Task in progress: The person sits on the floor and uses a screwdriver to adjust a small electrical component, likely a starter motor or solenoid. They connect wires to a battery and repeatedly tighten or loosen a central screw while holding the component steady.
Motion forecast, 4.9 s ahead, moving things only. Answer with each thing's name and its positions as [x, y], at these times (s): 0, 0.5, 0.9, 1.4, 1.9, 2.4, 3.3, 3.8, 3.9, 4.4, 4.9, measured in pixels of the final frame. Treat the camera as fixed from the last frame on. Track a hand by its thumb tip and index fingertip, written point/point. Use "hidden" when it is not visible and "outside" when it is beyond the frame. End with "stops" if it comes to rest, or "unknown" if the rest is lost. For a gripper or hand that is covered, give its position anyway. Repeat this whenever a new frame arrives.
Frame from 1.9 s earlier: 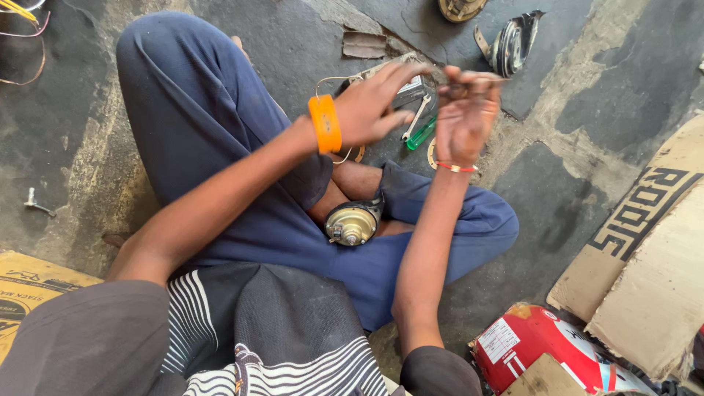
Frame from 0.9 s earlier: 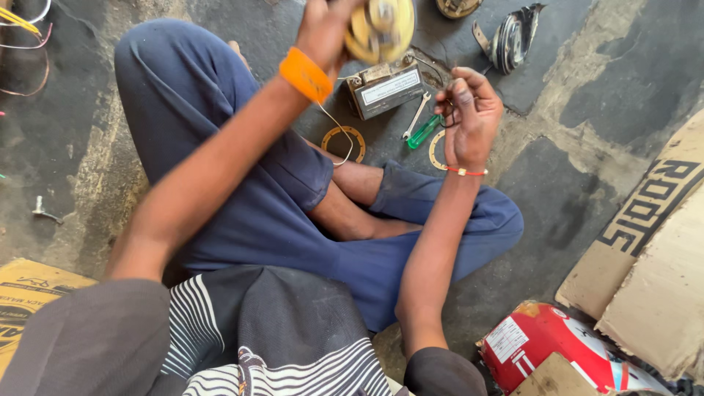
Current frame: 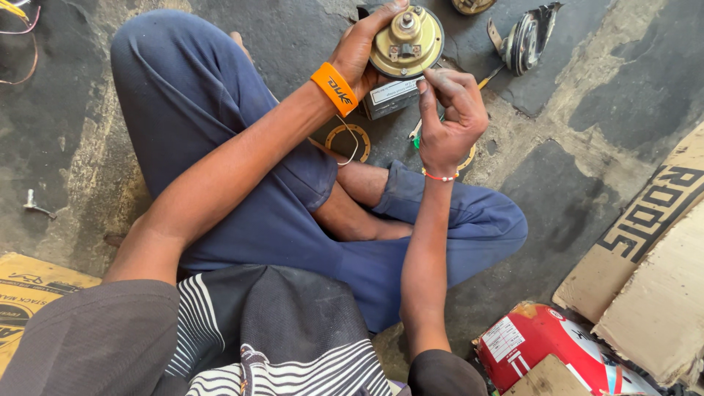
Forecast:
gold and black vehicle horn: [406, 42] [403, 45] [404, 47] [403, 48] [403, 49] [403, 41] [406, 28] stops
thin black wire: hidden hidden hidden hidden hidden [437, 67] [439, 96] stops
left hand: [397, 4]/[414, 21] [396, 9]/[416, 28] [398, 10]/[417, 32] [396, 10]/[418, 31] [398, 10]/[419, 32] [407, 16]/[407, 28] [431, 36]/[398, 8] [439, 44]/[401, 12] stops
right hand: [423, 84]/[429, 72] [421, 83]/[426, 72] [422, 82]/[427, 72] [420, 84]/[426, 70] [421, 84]/[425, 71] [438, 78]/[439, 77] [423, 82]/[429, 78] [421, 81]/[430, 82] [417, 81]/[428, 78] [417, 83]/[427, 79] [424, 82]/[425, 81]

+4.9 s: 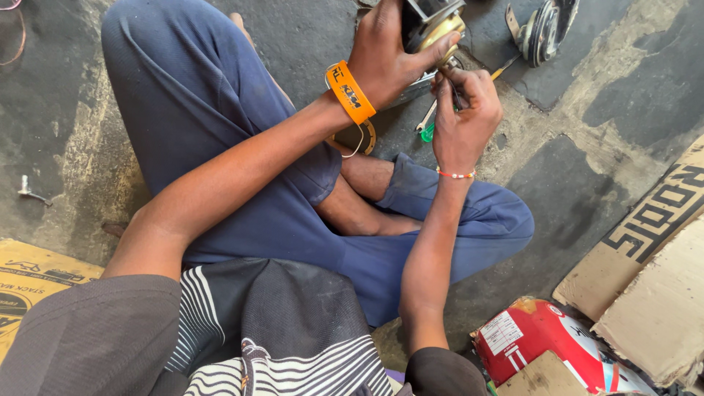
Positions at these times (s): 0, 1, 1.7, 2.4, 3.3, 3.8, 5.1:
thin black wire: [456, 96] [457, 102] [456, 101] hidden hidden [434, 105] [434, 112]
left hand: [460, 36]/outside [452, 20]/[409, 2] [441, 16]/[397, 14] [450, 28]/[406, 11] [450, 30]/[406, 17] [452, 41]/[415, 14] unknown

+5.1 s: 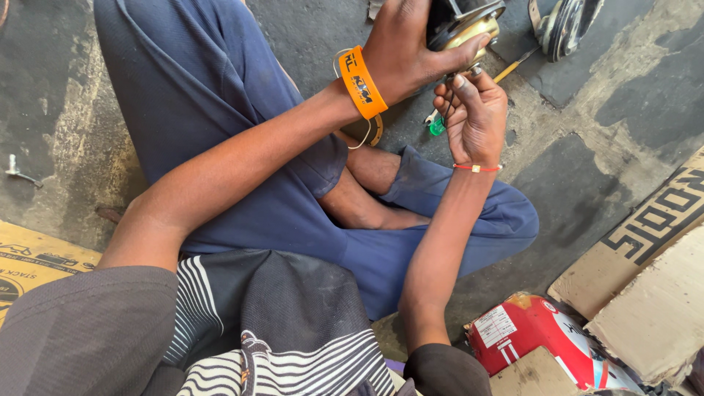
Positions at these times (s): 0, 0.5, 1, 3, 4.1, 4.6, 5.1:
gold and black vehicle horn: hidden [464, 24] [457, 23] [441, 32] [432, 45] [432, 48] [434, 29]
thin black wire: [448, 103] [450, 104] hidden [456, 87] [458, 94] [463, 85] [473, 70]
right hand: [460, 77]/[457, 73] [458, 72]/[452, 72] [451, 78]/[452, 75] [434, 85]/[455, 55] [488, 90]/[475, 66] [475, 80]/[467, 67] [464, 96]/[457, 92]

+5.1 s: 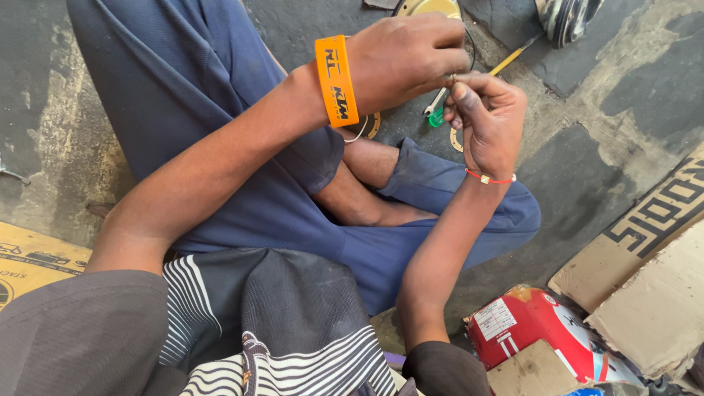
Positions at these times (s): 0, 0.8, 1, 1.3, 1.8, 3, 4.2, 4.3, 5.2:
gold and black vehicle horn: [428, 11] [428, 11] [428, 11] [428, 11] [428, 11] [429, 23] hidden hidden outside
thin black wire: [469, 61] [466, 64] [467, 64] [467, 66] [471, 64] [478, 88] [470, 59] [472, 49] [485, 98]
left hand: [441, 81]/[437, 73] [443, 97]/[439, 78] [438, 97]/[433, 83] [435, 87]/[431, 75] [444, 94]/[451, 76] [423, 75]/[417, 66] unknown
right hand: [460, 87]/[453, 83] [453, 87]/[443, 98] [450, 90]/[442, 102] [448, 94]/[446, 97] [458, 92]/[451, 102] [443, 83]/[449, 75] [465, 69]/[445, 59] [460, 71]/[447, 59] [490, 83]/[492, 58]

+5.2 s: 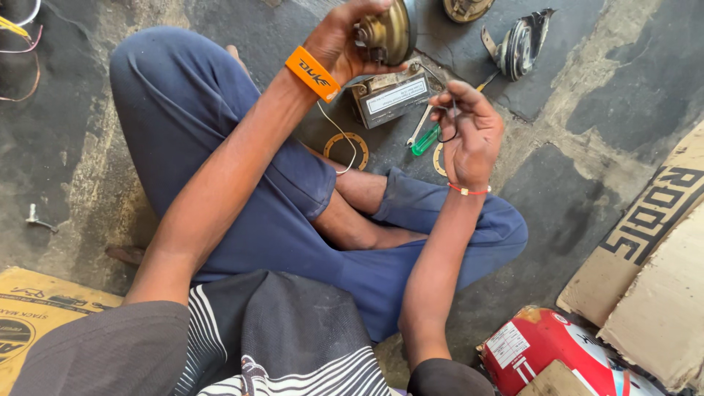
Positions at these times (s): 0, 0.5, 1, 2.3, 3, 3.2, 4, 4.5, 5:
gold and black vehicle horn: [389, 30] [396, 43] [401, 54] [401, 51] [408, 38] [406, 37] [417, 46] [419, 48] [412, 47]
thin black wire: [453, 121] [475, 119] [453, 120] [436, 121] [432, 115] [433, 116] [454, 116] [435, 130] [430, 113]
left hand: [380, 3]/[396, 16] [402, 14]/[406, 22] [412, 40]/[410, 30] [413, 41]/[407, 32] [421, 33]/[417, 21] [420, 32]/[418, 20] [427, 39]/[423, 30] [431, 57]/[422, 28] [419, 43]/[419, 28]
right hand: [456, 108]/[454, 87] [460, 91]/[460, 84] [432, 91]/[439, 88] [423, 88]/[431, 86] [423, 84]/[428, 75] [424, 86]/[425, 76] [437, 96]/[438, 81] [445, 93]/[435, 89] [423, 99]/[432, 83]

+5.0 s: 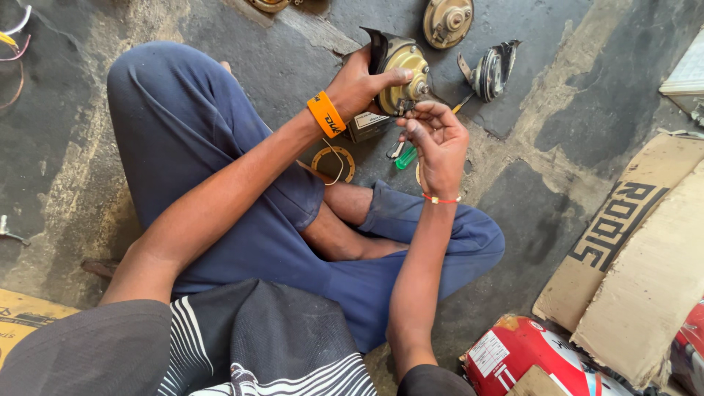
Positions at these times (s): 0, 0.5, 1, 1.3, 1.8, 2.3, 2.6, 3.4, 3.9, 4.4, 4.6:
gold and black vehicle horn: [400, 76] [401, 77] [409, 68] [411, 75] [425, 70] [387, 107] [392, 123] [403, 116] [413, 115] [421, 110] [402, 114]
thin black wire: [418, 134] [423, 130] [418, 128] [412, 139] [417, 136] hidden hidden hidden [428, 147] hidden hidden
left hand: [408, 72]/[406, 59] [408, 76]/[403, 56] [414, 100]/[405, 46] [409, 113]/[418, 53] [375, 64]/[430, 38] [367, 26]/[430, 44] [429, 61]/[433, 100] [397, 127]/[416, 70] [387, 122]/[411, 100] [419, 95]/[392, 109] [412, 89]/[400, 117]
right hand: [411, 122]/[419, 107] [407, 116]/[415, 110] [420, 115]/[418, 112] [419, 117]/[409, 118] [445, 120]/[436, 123] [408, 141]/[401, 145] [414, 142]/[406, 144] [441, 133]/[434, 138] [450, 130]/[441, 135] [443, 139]/[438, 140] [404, 146]/[405, 146]

